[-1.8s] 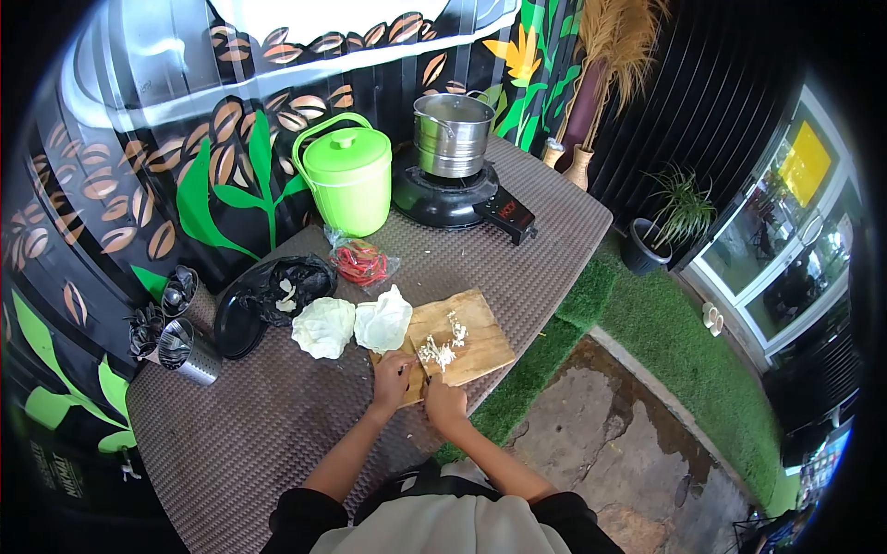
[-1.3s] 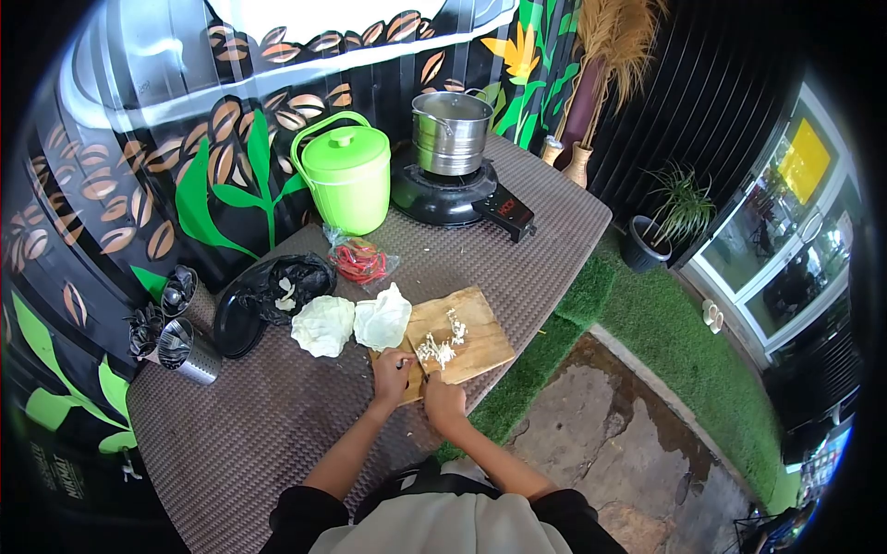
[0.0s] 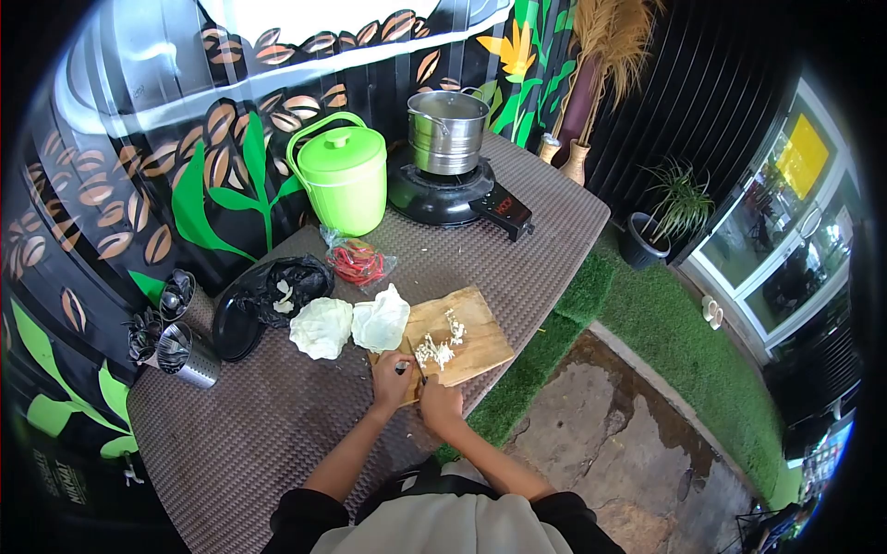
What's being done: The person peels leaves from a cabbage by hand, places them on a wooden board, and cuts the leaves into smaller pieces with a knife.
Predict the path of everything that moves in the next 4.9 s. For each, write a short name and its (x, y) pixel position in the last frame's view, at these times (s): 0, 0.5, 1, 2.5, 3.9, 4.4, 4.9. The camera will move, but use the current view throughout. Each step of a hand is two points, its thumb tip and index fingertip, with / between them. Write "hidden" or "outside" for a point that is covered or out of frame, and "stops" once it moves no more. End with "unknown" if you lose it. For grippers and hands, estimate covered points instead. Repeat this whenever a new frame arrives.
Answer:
small kitchen knife: (419, 368) (425, 362) (433, 367) (445, 362) (436, 356) (435, 359) (437, 350)
left hand: (410, 362)/(409, 358) (419, 368)/(417, 360) (402, 372)/(398, 367) (428, 361)/(426, 351) stops
right hand: (423, 388)/(433, 389) (429, 385)/(444, 385) (434, 383)/(448, 384) (449, 382)/(461, 384) (436, 374)/(450, 377) stops

